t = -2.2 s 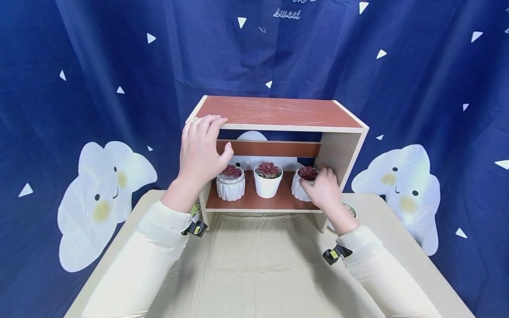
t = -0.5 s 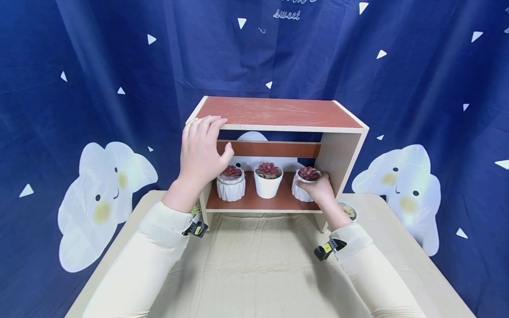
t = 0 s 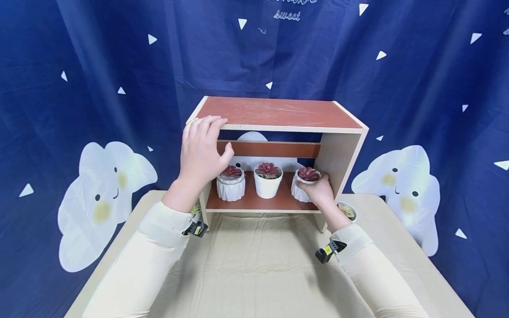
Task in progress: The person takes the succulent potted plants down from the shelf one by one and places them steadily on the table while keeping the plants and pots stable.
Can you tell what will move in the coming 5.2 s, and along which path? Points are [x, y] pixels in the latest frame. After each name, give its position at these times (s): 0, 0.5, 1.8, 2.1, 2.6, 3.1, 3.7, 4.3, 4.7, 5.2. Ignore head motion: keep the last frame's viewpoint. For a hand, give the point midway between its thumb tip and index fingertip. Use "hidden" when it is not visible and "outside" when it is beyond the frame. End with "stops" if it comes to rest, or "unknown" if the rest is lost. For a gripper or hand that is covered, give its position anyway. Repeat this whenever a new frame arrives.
red succulent in ribbed white pot: [305, 185] [305, 186] [305, 192] [305, 194] [308, 195] [311, 198] [317, 201] [327, 206] [334, 208] [343, 209]
right hand: [309, 177] [308, 179] [308, 186] [308, 188] [310, 190] [314, 193] [320, 195] [330, 199] [337, 201] [346, 204]

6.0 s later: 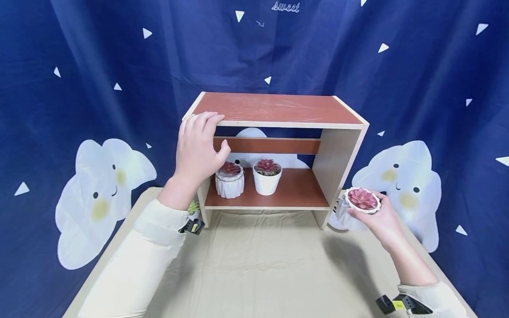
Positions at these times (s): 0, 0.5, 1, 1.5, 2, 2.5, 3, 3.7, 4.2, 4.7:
red succulent in ribbed white pot: [359, 208] [365, 210] [372, 211] [378, 213] [380, 215] [379, 215] [377, 214] [376, 217] stops
right hand: [357, 202] [366, 203] [375, 206] [383, 209] [384, 210] [383, 211] [382, 210] [382, 214] [380, 214] [378, 215]

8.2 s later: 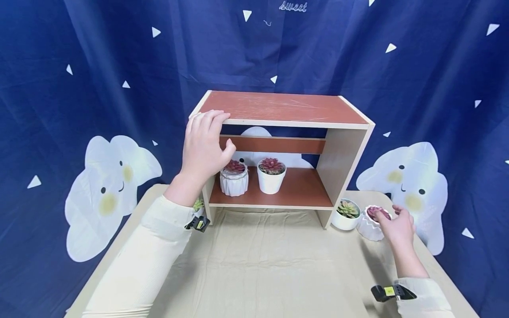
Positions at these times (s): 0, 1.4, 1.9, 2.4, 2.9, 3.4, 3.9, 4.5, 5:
right hand: [388, 209] [381, 191] [377, 180] [372, 168] [368, 154] [360, 139] [341, 129] [327, 125] [325, 127]

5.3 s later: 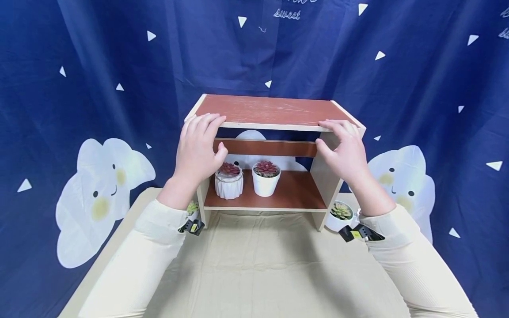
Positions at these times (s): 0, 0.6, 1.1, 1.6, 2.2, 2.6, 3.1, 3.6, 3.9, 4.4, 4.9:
left hand: [220, 129] [222, 141] [228, 159] [232, 168] [228, 172] [226, 173] [224, 174] [224, 174] [225, 174] stops

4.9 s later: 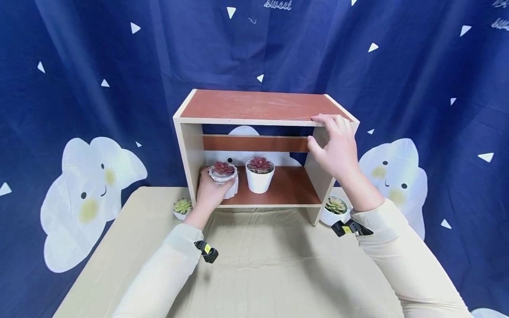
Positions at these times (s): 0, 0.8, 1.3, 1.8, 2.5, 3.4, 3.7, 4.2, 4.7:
red succulent in ribbed white pot: [224, 179] [225, 187] [224, 190] [222, 193] [213, 202] [193, 215] [188, 215] [170, 215] [160, 215]
left hand: [220, 174] [221, 181] [220, 183] [218, 188] [209, 197] [187, 211] [182, 211] [163, 211] [153, 210]

